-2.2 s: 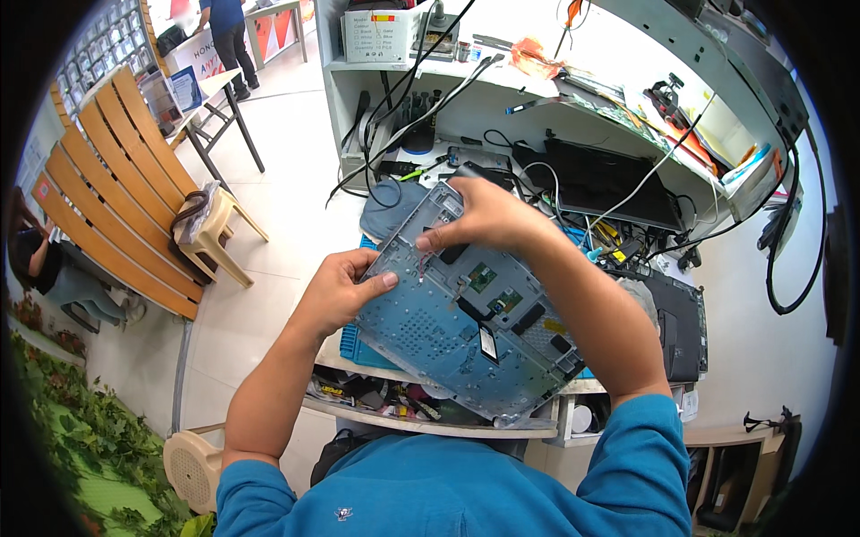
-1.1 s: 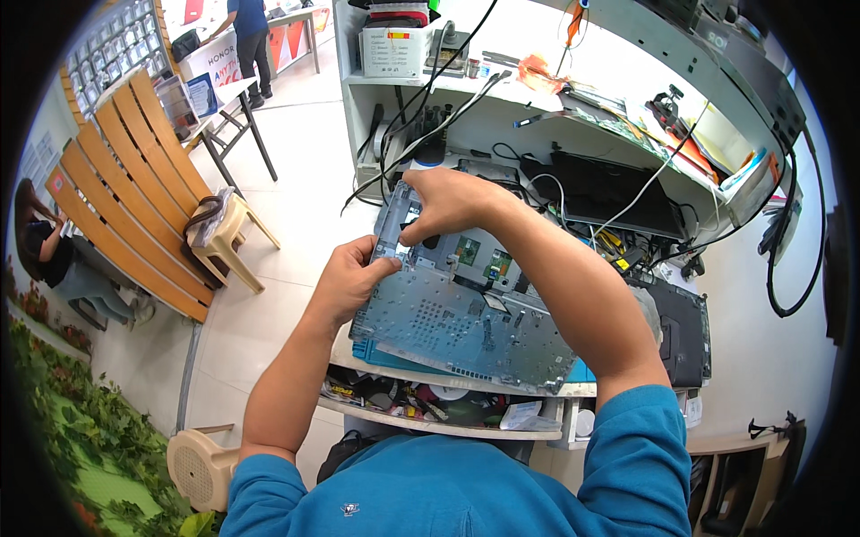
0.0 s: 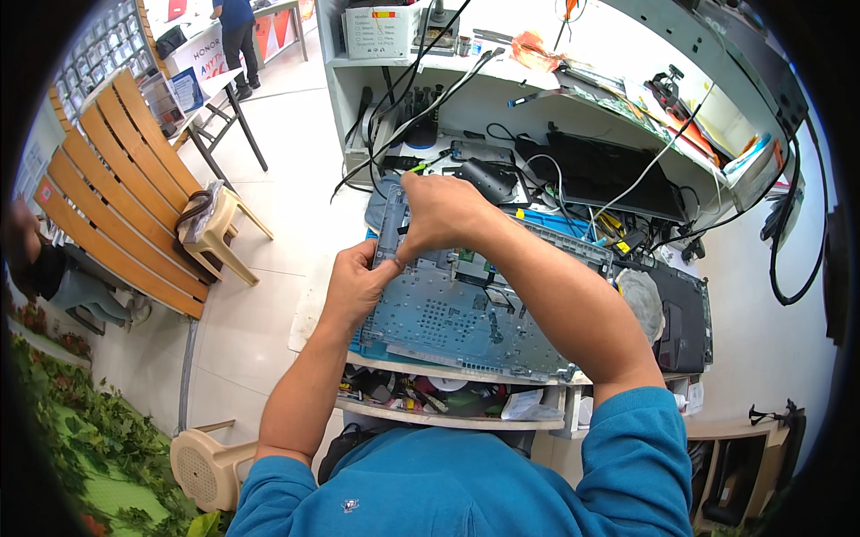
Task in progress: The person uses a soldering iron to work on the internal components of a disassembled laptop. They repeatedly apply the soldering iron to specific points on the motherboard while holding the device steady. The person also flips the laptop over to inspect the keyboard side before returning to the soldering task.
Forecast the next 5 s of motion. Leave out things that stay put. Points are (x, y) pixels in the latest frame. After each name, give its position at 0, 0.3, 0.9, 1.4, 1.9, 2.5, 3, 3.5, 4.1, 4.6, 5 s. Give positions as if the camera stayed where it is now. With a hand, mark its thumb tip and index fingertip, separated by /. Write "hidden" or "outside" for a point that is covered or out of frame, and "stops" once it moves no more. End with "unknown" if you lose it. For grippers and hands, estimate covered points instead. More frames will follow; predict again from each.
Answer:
silver laptop top case with keyboard: (470, 289) (470, 287) (480, 290) (478, 291) (476, 284) (478, 275) (473, 241) (477, 241) (484, 195) (510, 385) (491, 376)
left hand: (401, 261)/(404, 258) (400, 264)/(402, 257) (399, 262)/(404, 253) (399, 265)/(404, 255) (401, 260)/(405, 251) (355, 253)/(386, 248) (404, 282)/(401, 253) (400, 261)/(396, 238) (390, 227)/(362, 192) (410, 363)/(376, 342) (421, 362)/(390, 345)
right hand: (411, 256)/(421, 201) (411, 256)/(418, 201) (452, 254)/(461, 196) (434, 264)/(441, 214) (440, 259)/(435, 207) (448, 238)/(448, 191) (473, 174)/(483, 140) (477, 176)/(486, 142) (555, 147)/(594, 90) (576, 431)/(616, 434) (551, 422)/(582, 432)

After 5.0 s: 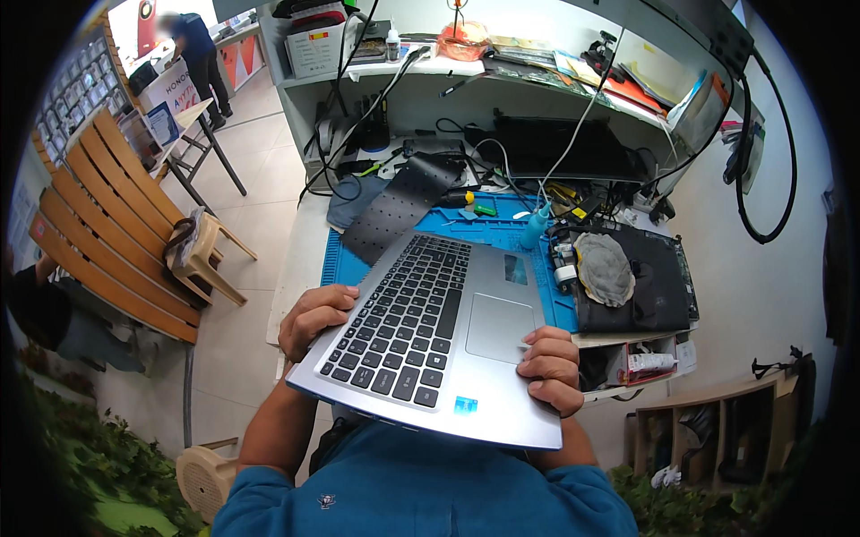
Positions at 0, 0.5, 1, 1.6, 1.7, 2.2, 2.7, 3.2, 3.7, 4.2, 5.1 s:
left hand: (370, 328)/(340, 314) (381, 296)/(361, 267) (400, 271)/(396, 247) (400, 265)/(399, 249) (396, 269)/(397, 255) (390, 294)/(384, 279) (391, 286)/(386, 278) (398, 283)/(391, 276) (397, 281)/(393, 274) (398, 278)/(397, 267) (396, 299)/(387, 283)
right hand: (504, 378)/(537, 384) (510, 380)/(540, 383) (513, 386)/(543, 391) (515, 389)/(543, 393) (516, 390)/(544, 392) (518, 392)/(550, 394) (515, 392)/(549, 393) (517, 391)/(549, 391) (517, 385)/(551, 387) (519, 382)/(552, 385) (517, 397)/(549, 398)

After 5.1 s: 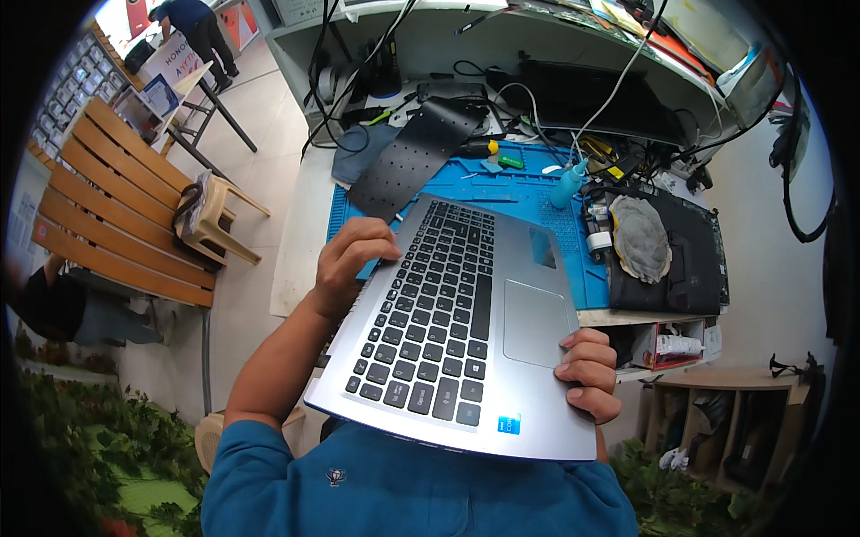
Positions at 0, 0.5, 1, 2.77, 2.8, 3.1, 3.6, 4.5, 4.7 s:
silver laptop top case with keyboard: (464, 320) (463, 330) (465, 335) (436, 332) (436, 332) (424, 333) (477, 169) (487, 169) (486, 173)
left hand: (406, 267)/(394, 250) (397, 339)/(395, 325) (397, 365)/(398, 356) (371, 339)/(358, 301) (368, 338)/(356, 300) (364, 334)/(355, 303) (404, 172)/(400, 145) (446, 101)/(449, 94) (445, 108)/(447, 99)
right hand: (539, 389)/(575, 395) (533, 403)/(561, 411) (532, 408)/(561, 414) (518, 382)/(560, 395) (517, 381)/(558, 394) (511, 376)/(550, 391) (526, 190)/(621, 178) (557, 117)/(588, 102) (550, 121)/(581, 106)

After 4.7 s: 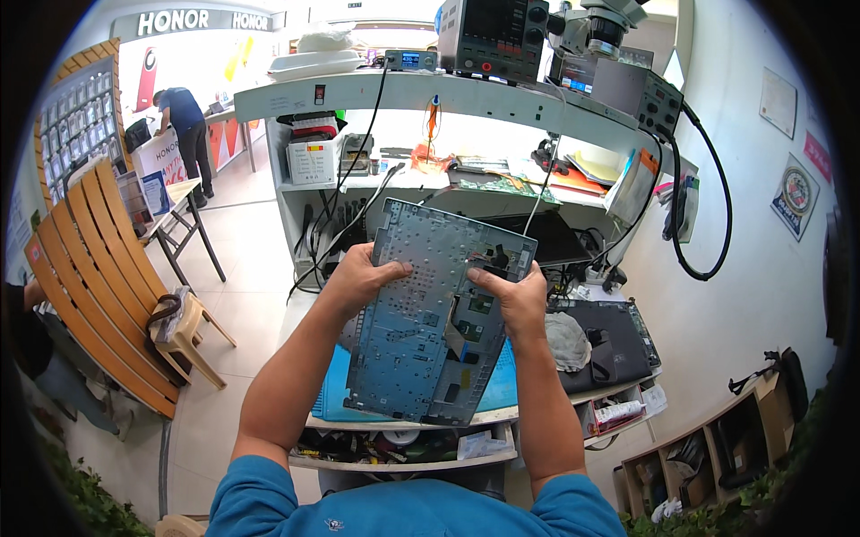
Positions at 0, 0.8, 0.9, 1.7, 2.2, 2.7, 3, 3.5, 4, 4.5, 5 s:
silver laptop top case with keyboard: (435, 311) (429, 322) (427, 321) (420, 360) (418, 372) (414, 383) (409, 393) (410, 399) (403, 402) stops
left hand: (409, 270)/(408, 263) (408, 274)/(409, 270) (410, 272)/(411, 269) (444, 324)/(442, 322) (443, 343)/(443, 343) (450, 359)/(452, 359) (446, 368)/(450, 365) (447, 372)/(458, 359) (401, 321)/(401, 306) (351, 168)/(328, 149) (362, 140)/(357, 128)
right hand: (475, 272)/(496, 257) (469, 283)/(494, 268) (470, 286)/(494, 273) (460, 411)/(461, 388) (516, 417)/(482, 399) (473, 358)/(461, 353) (465, 370)/(459, 362) (462, 373)/(459, 364) stops

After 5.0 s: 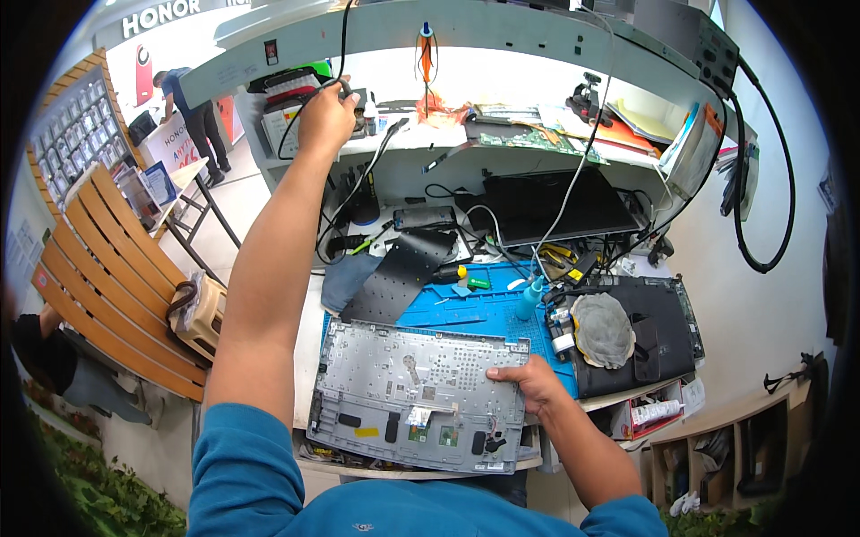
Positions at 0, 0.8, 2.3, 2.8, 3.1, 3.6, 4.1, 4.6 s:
black corded soldering iron: (344, 89) (254, 146) (201, 394) (237, 432) (259, 466) (277, 457) (270, 453) (258, 455)
left hand: (352, 96)/(345, 83) (285, 175)/(302, 163) (179, 351)/(190, 372) (246, 423)/(235, 429) (265, 452)/(255, 455) (281, 454)/(277, 455) (269, 444)/(267, 450) (238, 440)/(245, 446)
right hand: (489, 375)/(485, 360) (487, 377)/(484, 360) (491, 375)/(486, 358) (497, 373)/(492, 352) (500, 371)/(496, 351) (504, 370)/(502, 346) stops

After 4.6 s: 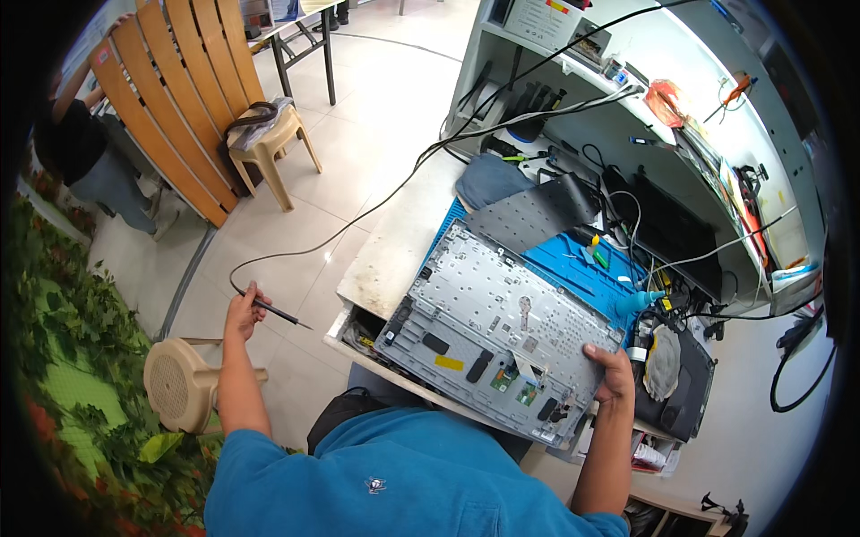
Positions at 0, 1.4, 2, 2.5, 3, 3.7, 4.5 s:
silver laptop top case with keyboard: (497, 333) (516, 352) (519, 360) stops
black corded soldering iron: (273, 310) (549, 302) (529, 342) (528, 344) (525, 345) (523, 347) (563, 355)
left hand: (255, 285)/(259, 294) (565, 318)/(568, 309) (552, 355)/(558, 347) (550, 357)/(559, 351) (549, 357)/(558, 351) (548, 357)/(556, 350) (564, 367)/(586, 361)
right hand: (588, 349)/(587, 327) (576, 352)/(573, 333) (576, 362)/(572, 343) stops

